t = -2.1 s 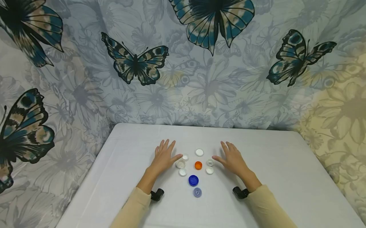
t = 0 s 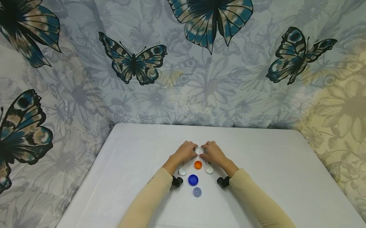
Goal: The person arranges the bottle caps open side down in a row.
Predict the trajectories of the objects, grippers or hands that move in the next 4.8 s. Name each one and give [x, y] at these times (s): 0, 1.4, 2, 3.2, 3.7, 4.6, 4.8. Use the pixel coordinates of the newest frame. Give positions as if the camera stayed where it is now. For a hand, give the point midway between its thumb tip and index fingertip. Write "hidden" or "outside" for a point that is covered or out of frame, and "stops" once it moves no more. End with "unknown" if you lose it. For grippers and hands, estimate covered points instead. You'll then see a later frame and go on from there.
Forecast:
wide white bottle cap: [199, 151] [197, 151] [192, 153] stops
left hand: [203, 151] [201, 151] [195, 153] [193, 150] [193, 149] [196, 152] [196, 153]

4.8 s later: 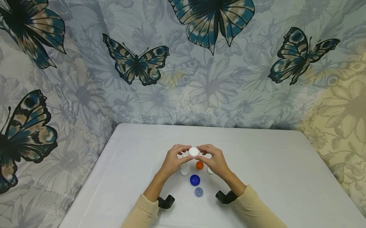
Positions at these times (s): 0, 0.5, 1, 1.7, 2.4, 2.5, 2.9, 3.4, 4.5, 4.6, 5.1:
wide white bottle cap: [194, 151] [189, 149] [174, 143] [163, 144] stops
small white bottle cap: [187, 157] [187, 157] [187, 157] [187, 157] [187, 157] [187, 157] [187, 157] [187, 156] [191, 150] [193, 151] [196, 155]
left hand: [198, 153] [192, 151] [179, 145] [167, 145] [172, 139] [176, 141] [188, 151] [191, 157] [196, 151] [196, 152] [200, 156]
right hand: [201, 153] [195, 151] [179, 144] [168, 145] [178, 136] [183, 138] [193, 151] [193, 158] [197, 151] [198, 152] [202, 157]

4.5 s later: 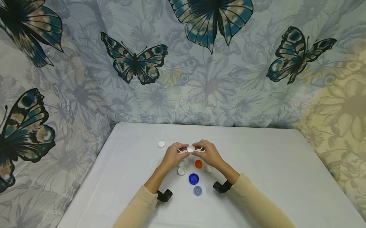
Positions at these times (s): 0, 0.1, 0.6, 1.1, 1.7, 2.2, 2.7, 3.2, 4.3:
small white bottle cap: [190, 149] [192, 150] [195, 154] [194, 154] [195, 154] [195, 155] [195, 155] [195, 155] [180, 140]
left hand: [195, 150] [195, 151] [199, 155] [198, 154] [198, 155] [199, 154] [199, 155] [199, 157] [183, 142]
right hand: [196, 150] [197, 151] [201, 156] [201, 157] [203, 156] [201, 157] [202, 157] [201, 157] [185, 142]

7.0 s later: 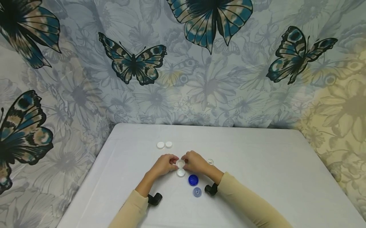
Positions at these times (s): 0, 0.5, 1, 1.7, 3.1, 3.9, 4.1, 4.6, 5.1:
large off-white bottle cap: [180, 163] [183, 161] [190, 156] [197, 155] [197, 154] [197, 156] [197, 156] [195, 154] [191, 149]
left hand: [183, 165] [186, 161] [193, 157] [199, 156] [198, 155] [200, 157] [200, 157] [199, 156] [194, 151]
right hand: [187, 165] [190, 162] [197, 157] [203, 156] [207, 155] [204, 158] [204, 158] [202, 156] [197, 151]

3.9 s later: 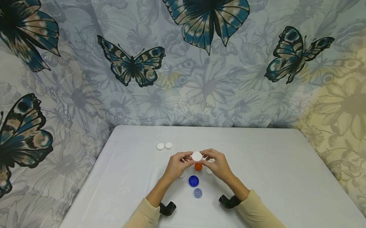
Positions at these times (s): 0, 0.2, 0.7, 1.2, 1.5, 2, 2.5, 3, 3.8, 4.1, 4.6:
large off-white bottle cap: [197, 156] [197, 157] [195, 154] [191, 150] [186, 146] [180, 144] [177, 145] stops
left hand: [200, 158] [200, 157] [198, 156] [194, 151] [190, 147] [184, 145] [182, 147] [183, 157] [185, 174] stops
right hand: [203, 158] [204, 158] [202, 156] [197, 151] [192, 148] [186, 145] [184, 146] [187, 151] [187, 176] stops

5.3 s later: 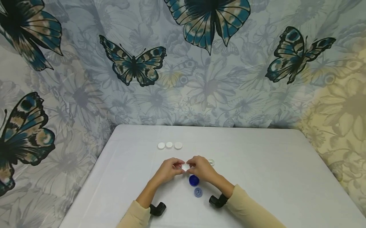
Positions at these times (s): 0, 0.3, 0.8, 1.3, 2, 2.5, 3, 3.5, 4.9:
white bottle cap with green logo: [185, 167] [188, 164] [194, 158] [197, 155] [196, 152] [195, 154] [195, 156] [192, 151] [186, 143]
left hand: [189, 169] [192, 166] [198, 159] [201, 156] [199, 153] [199, 154] [200, 158] [196, 153] [190, 143]
right hand: [191, 169] [193, 166] [200, 159] [204, 157] [204, 155] [201, 156] [201, 158] [198, 153] [191, 144]

